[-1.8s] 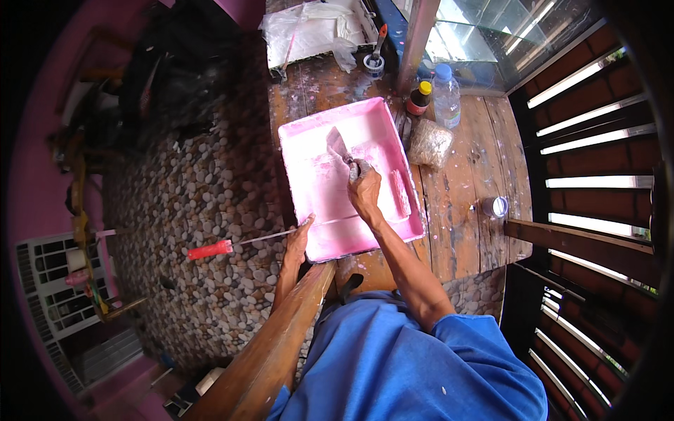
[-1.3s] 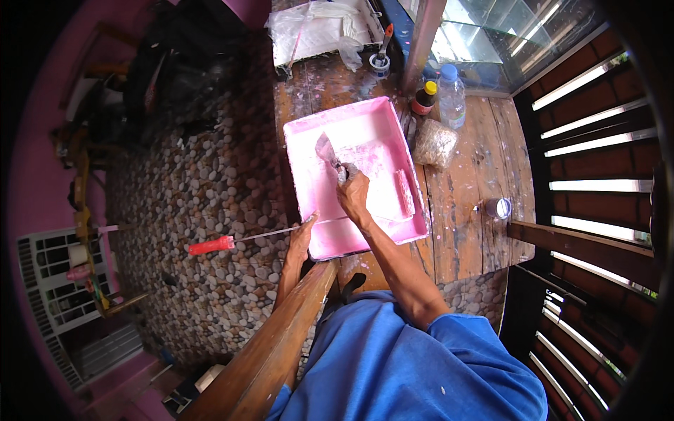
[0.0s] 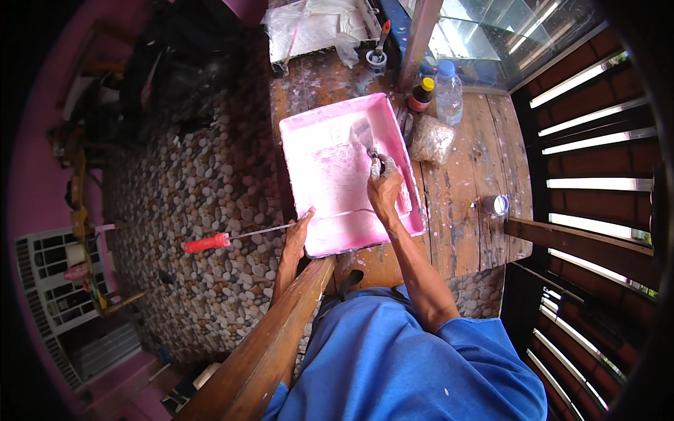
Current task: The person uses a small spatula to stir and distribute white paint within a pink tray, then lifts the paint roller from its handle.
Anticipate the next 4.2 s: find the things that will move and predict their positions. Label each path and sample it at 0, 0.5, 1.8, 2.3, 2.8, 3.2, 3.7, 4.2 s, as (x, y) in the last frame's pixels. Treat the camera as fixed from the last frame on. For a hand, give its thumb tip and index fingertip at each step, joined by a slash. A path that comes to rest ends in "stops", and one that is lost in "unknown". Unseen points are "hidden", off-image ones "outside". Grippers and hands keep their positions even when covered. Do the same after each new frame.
metal spatula (putty knife): (370, 147) (355, 149) (316, 122) (357, 116) (360, 126) (345, 139) (376, 125) (356, 125)
right hand: (375, 160)/(376, 155) (364, 163)/(362, 158) (316, 115)/(323, 113) (364, 113)/(369, 109) (364, 133)/(365, 127) (359, 142)/(356, 135) (373, 134)/(374, 128) (362, 127)/(363, 120)

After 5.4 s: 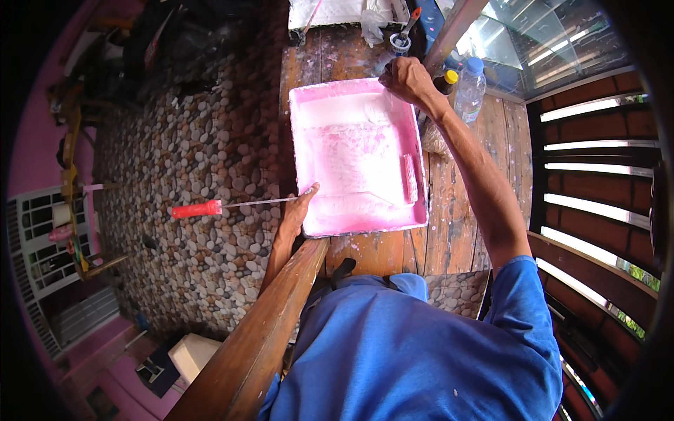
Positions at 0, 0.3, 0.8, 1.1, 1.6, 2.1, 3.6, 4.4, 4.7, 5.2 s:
metal spatula (putty knife): (384, 82) (386, 79) (361, 95) (350, 89) (329, 99) (312, 101) (387, 83) (364, 97) (357, 98) (381, 83)
right hand: (383, 76)/(394, 76) (383, 71)/(396, 73) (359, 81)/(369, 80) (347, 84)/(356, 82) (326, 100)/(330, 95) (310, 109)/(314, 103) (385, 82)/(394, 81) (361, 85)/(371, 84) (353, 88)/(365, 79) (375, 77)/(386, 80)

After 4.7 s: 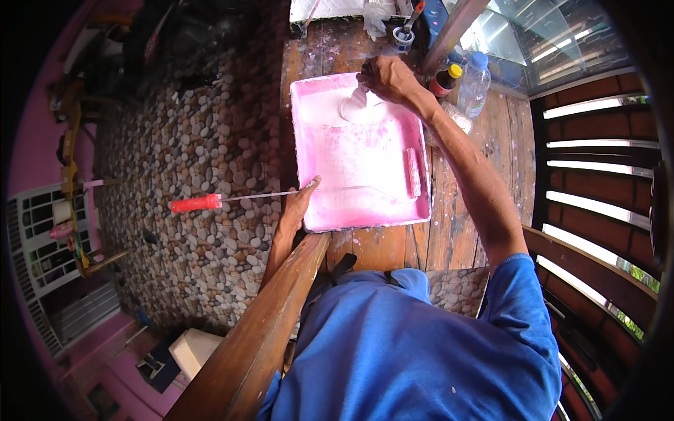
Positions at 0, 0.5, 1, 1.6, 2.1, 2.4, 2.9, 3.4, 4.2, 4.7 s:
metal spatula (putty knife): (362, 89) (387, 76) (352, 89) (327, 93) (323, 100) (346, 104) (392, 87) (393, 139) (359, 135) (338, 139)
right hand: (359, 80)/(371, 71) (381, 70)/(392, 72) (351, 89)/(357, 83) (329, 102)/(331, 94) (325, 102)/(329, 100) (351, 106)/(351, 99) (393, 86)/(399, 82) (403, 160)/(398, 145) (365, 152)/(367, 148) (339, 156)/(343, 151)

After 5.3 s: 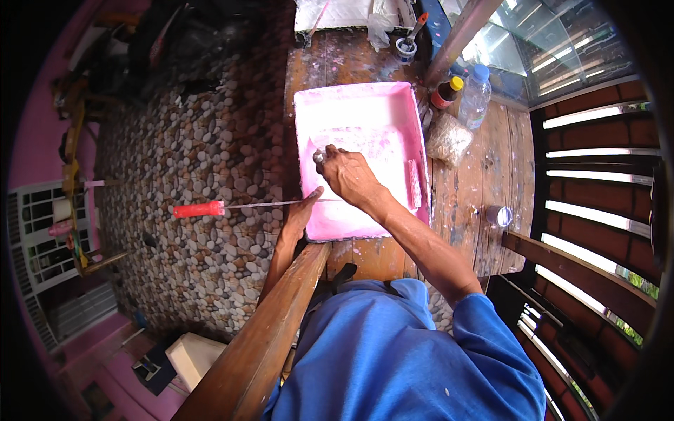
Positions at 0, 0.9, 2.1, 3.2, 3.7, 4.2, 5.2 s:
metal spatula (putty knife): (319, 154) (399, 141) (366, 147) (315, 150) (406, 108) (383, 107) (383, 94)
right hand: (325, 166)/(327, 165) (408, 160)/(408, 152) (370, 158)/(374, 156) (322, 161)/(325, 158) (412, 111)/(416, 108) (380, 108)/(388, 108) (379, 87)/(392, 89)

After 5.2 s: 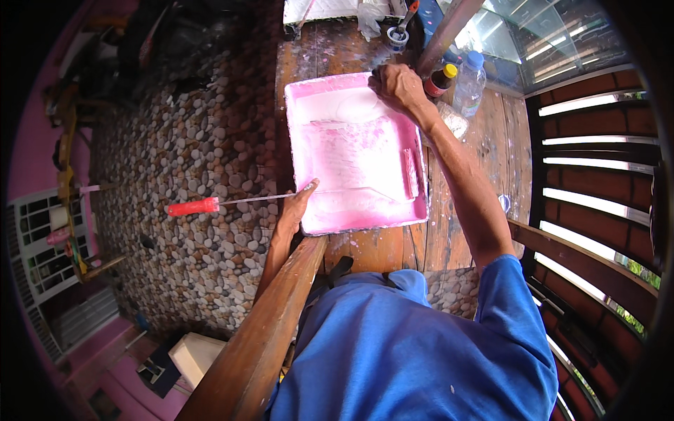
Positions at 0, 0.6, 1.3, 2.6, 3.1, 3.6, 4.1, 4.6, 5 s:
metal spatula (putty knife): (375, 83) (381, 76) (336, 100) (399, 106) (391, 128) (393, 125) (395, 122) (406, 115) (400, 129)
right hand: (372, 76)/(385, 78) (378, 72)/(389, 73) (335, 99)/(340, 92) (414, 105)/(415, 108) (394, 141)/(394, 138) (399, 141)/(399, 136) (403, 143)/(403, 136) (418, 144)/(422, 145) (409, 153)/(414, 142)

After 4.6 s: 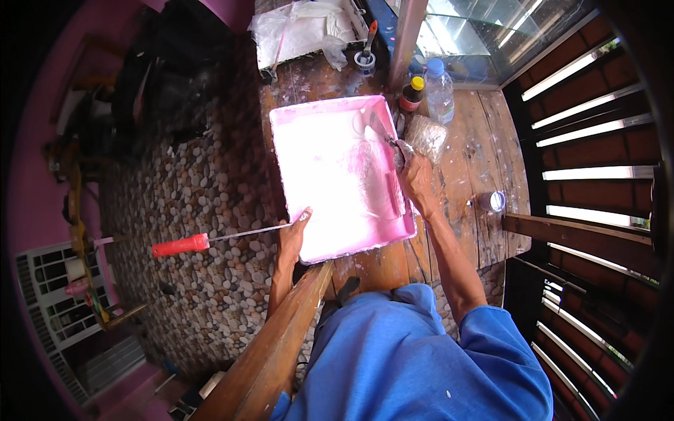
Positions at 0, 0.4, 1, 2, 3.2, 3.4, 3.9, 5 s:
metal spatula (putty knife): (385, 136) (382, 150) (367, 149) (341, 155) (338, 154) (356, 153) (356, 170) (362, 192)
paint roller with red handle: (281, 226) (283, 228) (286, 226) (290, 228) (292, 228) (291, 229) (290, 228) (297, 223)
left hand: (310, 211)/(306, 214) (311, 210)/(302, 217) (312, 210)/(312, 215) (310, 213)/(309, 216) (314, 213)/(313, 214) (312, 213)/(315, 213) (311, 213)/(312, 213) (283, 242)/(282, 246)
right hand: (402, 160)/(406, 161) (394, 171)/(397, 160) (377, 159)/(375, 158) (356, 162)/(354, 157) (352, 170)/(353, 164) (374, 183)/(376, 171) (370, 195)/(371, 185) (374, 209)/(372, 218)

